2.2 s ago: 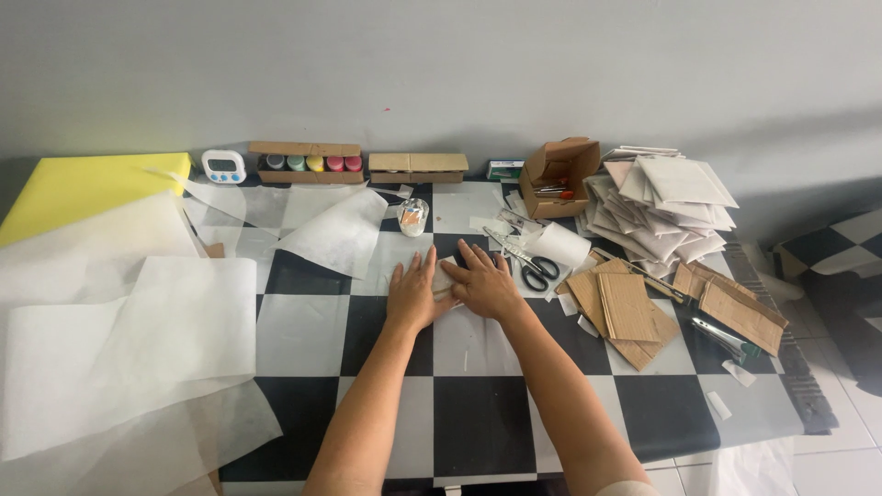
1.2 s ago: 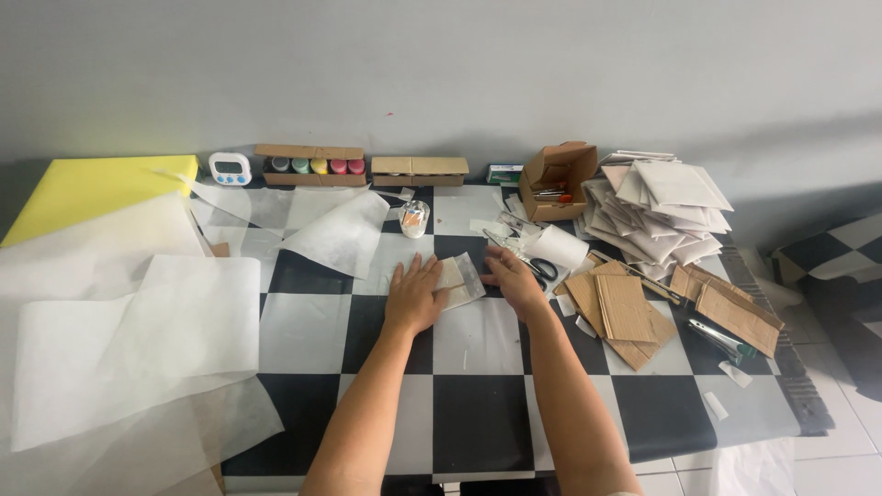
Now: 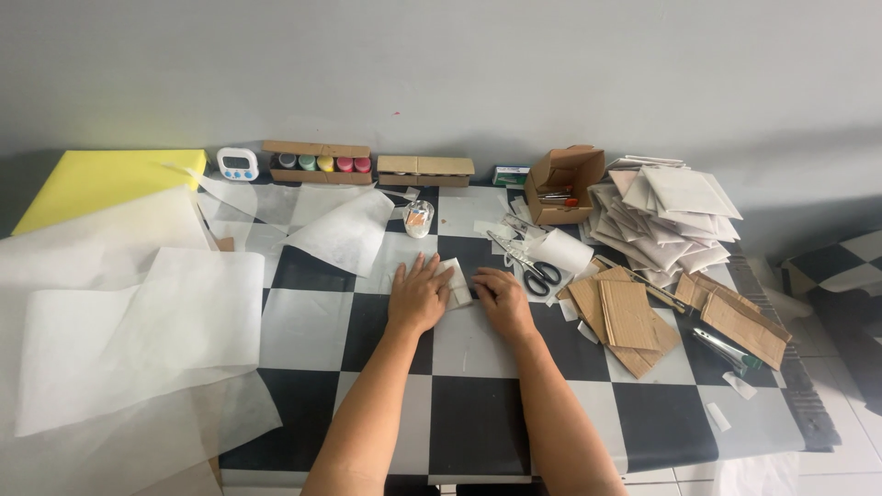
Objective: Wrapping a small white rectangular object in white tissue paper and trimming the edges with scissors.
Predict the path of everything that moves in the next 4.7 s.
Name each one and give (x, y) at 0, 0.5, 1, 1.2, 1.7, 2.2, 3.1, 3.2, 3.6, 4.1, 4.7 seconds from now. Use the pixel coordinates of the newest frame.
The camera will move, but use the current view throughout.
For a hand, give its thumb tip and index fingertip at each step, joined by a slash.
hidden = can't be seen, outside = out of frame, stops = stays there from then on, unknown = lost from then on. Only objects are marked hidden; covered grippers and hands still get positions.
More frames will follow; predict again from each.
left hand: (446, 287)/(453, 270) (463, 299)/(453, 269) (463, 300)/(450, 266) (460, 301)/(449, 265) (454, 301)/(448, 265) (459, 301)/(444, 262) (463, 302)/(441, 258) (462, 302)/(441, 259) (462, 301)/(445, 262) (461, 303)/(446, 262) (445, 293)/(443, 263)
right hand: (477, 285)/(471, 278) (480, 293)/(463, 286) (472, 293)/(459, 298) (466, 292)/(459, 297) (465, 295)/(452, 287) (462, 300)/(452, 280) (468, 290)/(448, 272) (467, 290)/(446, 272) (459, 291)/(449, 275) (460, 300)/(449, 274) (459, 308)/(446, 274)

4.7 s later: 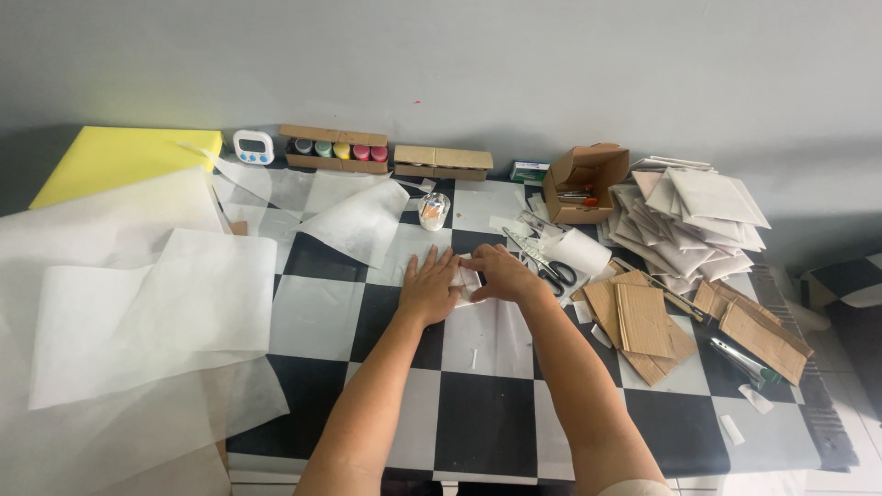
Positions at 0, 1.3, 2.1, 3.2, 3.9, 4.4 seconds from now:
small packet wrapped in white tissue paper: (463, 284) (444, 285) (486, 274) (475, 248) stops
left hand: (459, 288)/(458, 257) (410, 277)/(407, 260) (435, 269)/(430, 255) (470, 279)/(469, 283) (477, 277)/(470, 279) (480, 275)/(475, 281)
right hand: (473, 304)/(461, 268) (509, 269)/(514, 236) (513, 282)/(531, 254) (503, 269)/(505, 266) (479, 277)/(487, 278) (486, 276)/(490, 282)

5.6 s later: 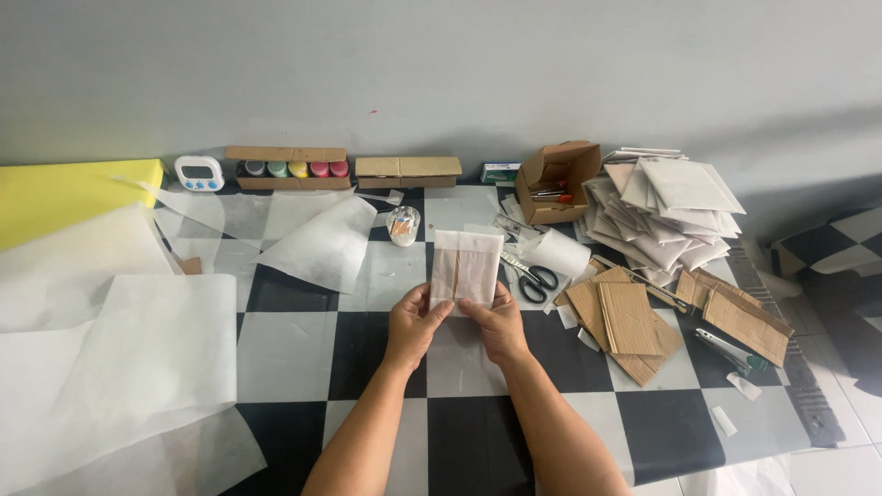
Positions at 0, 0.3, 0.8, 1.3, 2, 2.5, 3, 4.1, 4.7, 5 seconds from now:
left hand: (457, 298)/(449, 287) (451, 304)/(433, 275) (446, 303)/(431, 274) (444, 306)/(412, 268) (434, 293)/(431, 279) (430, 290)/(435, 292) (432, 289)/(437, 293) (438, 297)/(432, 281) (433, 300)/(440, 296) (415, 287)/(395, 261)
right hand: (455, 299)/(469, 287) (449, 305)/(469, 286) (457, 298)/(476, 280) (453, 303)/(463, 280) (473, 290)/(474, 289) (495, 276)/(477, 280) (479, 286)/(476, 293) (495, 280)/(495, 275) (537, 277)/(487, 257) (489, 292)/(500, 259)

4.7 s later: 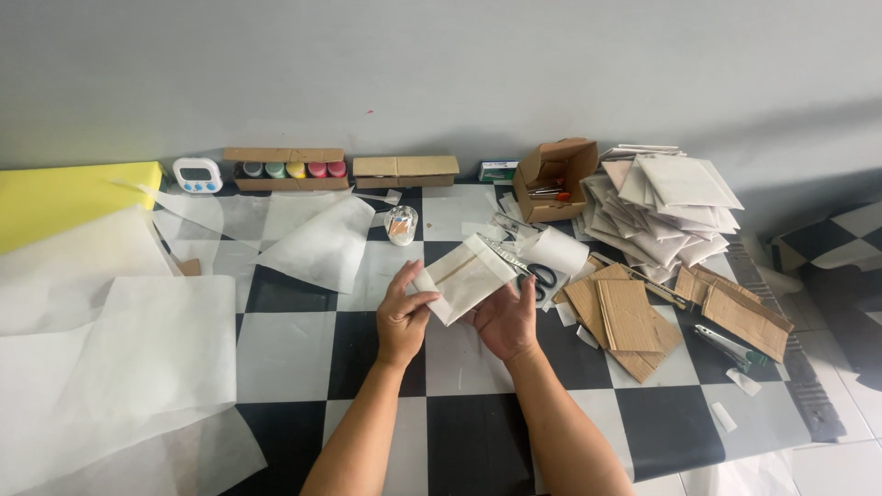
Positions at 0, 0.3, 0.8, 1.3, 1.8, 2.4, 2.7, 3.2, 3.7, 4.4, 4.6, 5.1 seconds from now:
small packet wrapped in white tissue paper: (464, 278) (460, 274) (449, 309) (454, 337) (457, 336) (453, 336) (456, 335) (445, 347) (449, 345) (454, 333) stops
left hand: (432, 299)/(438, 296) (413, 287)/(393, 261) (414, 280)/(418, 281) (435, 298)/(435, 310) (439, 298)/(443, 289) (430, 294)/(432, 281) (443, 307)/(442, 281) (437, 311)/(440, 303) (441, 316)/(455, 313) (448, 306)/(456, 303) (448, 304)/(456, 304) (452, 304)/(452, 313)
right hand: (535, 276)/(486, 256) (488, 291)/(498, 257) (523, 274)/(512, 257) (470, 298)/(472, 285) (475, 296)/(477, 288) (484, 300)/(480, 292) (489, 301)/(481, 291) (487, 314)/(476, 318) (480, 298)/(481, 318) (477, 299)/(477, 305) (472, 308)/(476, 308) (460, 318)/(466, 311)

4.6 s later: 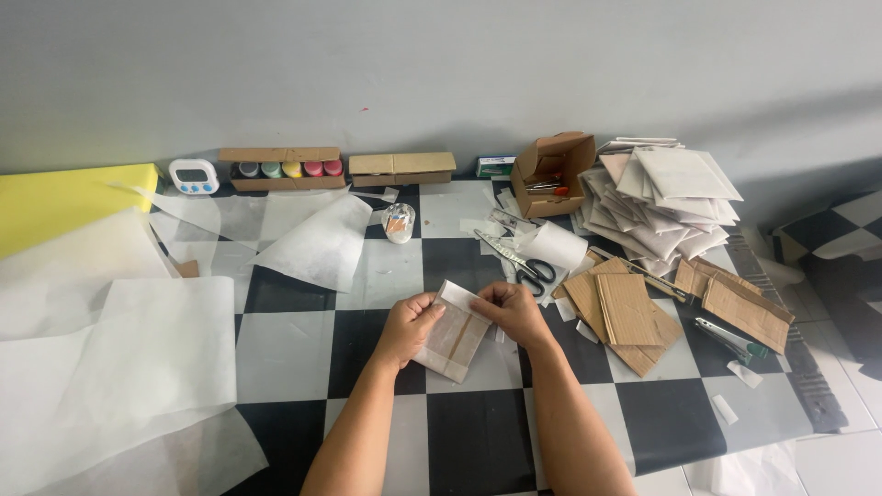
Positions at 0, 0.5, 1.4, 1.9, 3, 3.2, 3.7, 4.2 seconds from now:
left hand: (446, 302)/(454, 302) (450, 302)/(450, 311) (448, 308)/(439, 322) (445, 305)/(437, 319) (438, 293)/(433, 309) (433, 296)/(430, 312) stops
right hand: (470, 306)/(474, 306) (458, 316)/(465, 309) (447, 319)/(454, 318) (455, 318)/(453, 312) (460, 300)/(464, 306) (460, 300)/(464, 306) (461, 297)/(466, 306) (465, 293)/(469, 305)

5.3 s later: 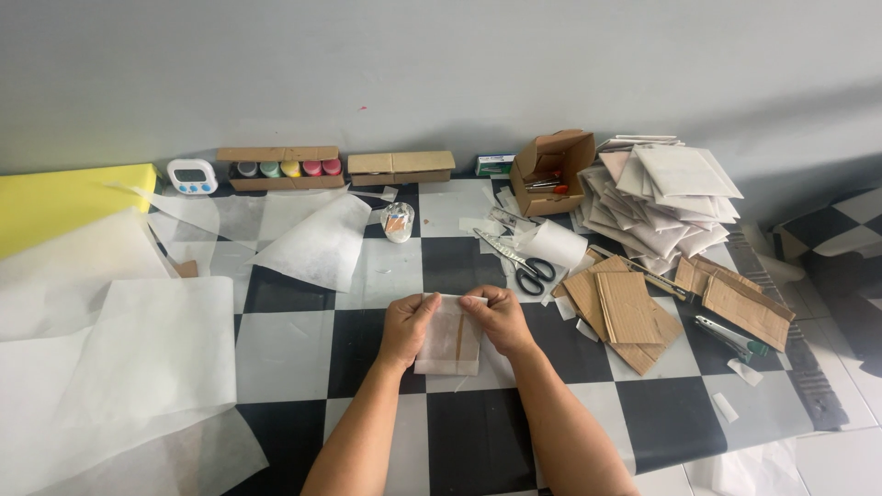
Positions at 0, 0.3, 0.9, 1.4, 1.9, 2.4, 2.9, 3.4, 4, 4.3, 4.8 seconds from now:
small packet wrapped in white tissue paper: (449, 335) (452, 330) (455, 318) (438, 287) (435, 286) (426, 275) stops
left hand: (438, 293)/(432, 321) (430, 287)/(429, 318) (435, 291)/(430, 315) (416, 282)/(400, 263) (413, 284)/(392, 262) (459, 304)/(457, 292) (462, 307)/(460, 307) (454, 307)/(452, 312) (458, 308)/(462, 306) (456, 307)/(459, 309) (441, 307)/(443, 316)
right hand: (456, 296)/(460, 305) (460, 292)/(462, 301) (466, 290)/(468, 299) (518, 287)/(528, 269) (510, 266)/(518, 260) (473, 288)/(481, 268) (455, 301)/(454, 278) (454, 303)/(456, 281) (455, 309)/(464, 278) (453, 311)/(463, 280) (498, 307)/(446, 285)

